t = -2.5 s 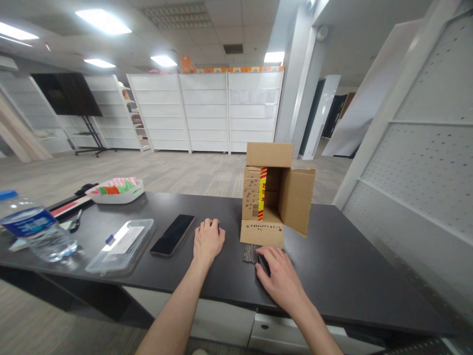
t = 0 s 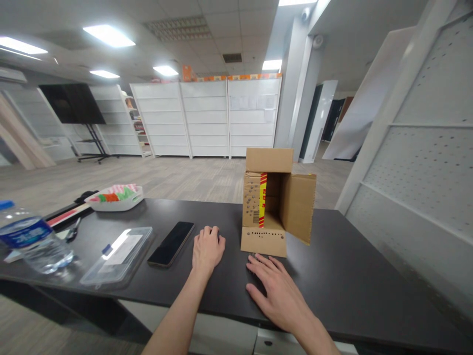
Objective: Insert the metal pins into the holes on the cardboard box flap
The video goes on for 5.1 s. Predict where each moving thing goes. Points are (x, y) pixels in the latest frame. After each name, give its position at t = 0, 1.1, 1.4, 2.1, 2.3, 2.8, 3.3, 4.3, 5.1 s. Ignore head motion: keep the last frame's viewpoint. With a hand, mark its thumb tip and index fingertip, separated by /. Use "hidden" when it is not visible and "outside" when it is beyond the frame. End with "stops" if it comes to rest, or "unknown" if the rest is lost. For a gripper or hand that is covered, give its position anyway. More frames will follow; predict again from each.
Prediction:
right hand: (250, 286)/(245, 268) (254, 274)/(244, 261) (254, 273)/(244, 262) (250, 272)/(245, 263) (249, 269)/(245, 263) (251, 253)/(248, 258) (262, 228)/(255, 232) (254, 234)/(251, 236) (249, 259)/(246, 261)

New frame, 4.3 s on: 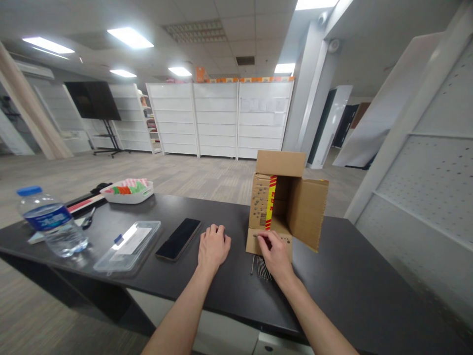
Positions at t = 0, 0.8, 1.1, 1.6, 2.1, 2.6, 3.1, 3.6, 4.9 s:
thin metal pin: (252, 264) hidden hidden (247, 274) (255, 264) (263, 253) (270, 243) (264, 242) (263, 245)
right hand: (261, 236)/(257, 238) (255, 261)/(251, 263) (255, 265)/(250, 265) (252, 270)/(246, 263) (252, 270)/(245, 270) (256, 270)/(249, 274) (265, 243)/(268, 246) (268, 236)/(272, 239) (263, 237)/(266, 240)

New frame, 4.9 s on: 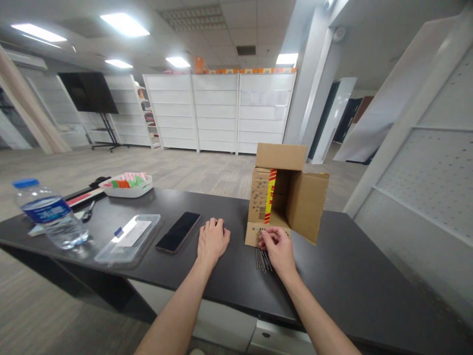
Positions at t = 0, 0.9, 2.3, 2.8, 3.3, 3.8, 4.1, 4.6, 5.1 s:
right hand: (262, 230)/(265, 233) (261, 245)/(258, 251) (260, 254)/(255, 253) (257, 253)/(256, 254) (258, 254)/(255, 257) stops

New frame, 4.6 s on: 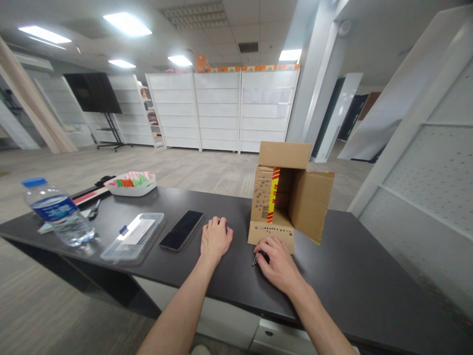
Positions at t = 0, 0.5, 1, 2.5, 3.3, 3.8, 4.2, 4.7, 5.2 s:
thin metal pin: (254, 260) (257, 261) hidden (262, 243) (262, 232) (260, 227) stops
right hand: (260, 254)/(255, 256) (263, 255)/(257, 257) (263, 256)/(257, 256) (263, 244)/(264, 247) (264, 234)/(261, 236) (263, 229)/(261, 230) (267, 229)/(264, 230) (267, 230)/(265, 231) (268, 229)/(264, 225)

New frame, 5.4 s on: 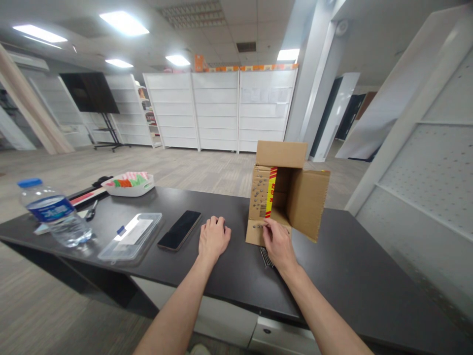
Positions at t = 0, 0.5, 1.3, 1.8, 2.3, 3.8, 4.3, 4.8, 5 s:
right hand: (266, 228)/(262, 221) (266, 227)/(260, 222) (263, 229)/(258, 227) (263, 229)/(262, 233) (266, 233)/(260, 230) (260, 253)/(246, 245) (253, 255)/(244, 254) (253, 256)/(247, 259) (253, 255)/(247, 259)

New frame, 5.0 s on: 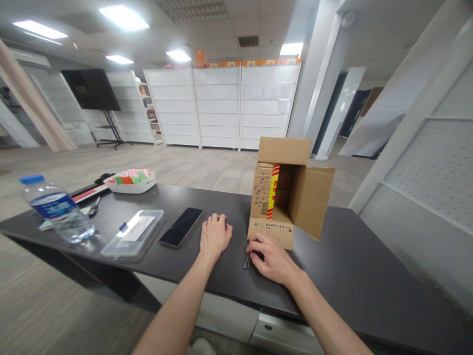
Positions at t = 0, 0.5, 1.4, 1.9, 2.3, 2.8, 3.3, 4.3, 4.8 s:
thin metal pin: (245, 260) (247, 261) (247, 260) (249, 252) (251, 238) (267, 231) (272, 225) (268, 222) (269, 219)
thin metal pin: (248, 261) (253, 264) hidden hidden (258, 261) stops
right hand: (254, 253)/(248, 257) (257, 254)/(250, 256) (259, 254)/(255, 257) (257, 247)/(255, 251) (260, 237)/(259, 241) (267, 231)/(265, 232) (273, 226)/(275, 219) (273, 222)/(270, 215) (273, 222)/(269, 218)

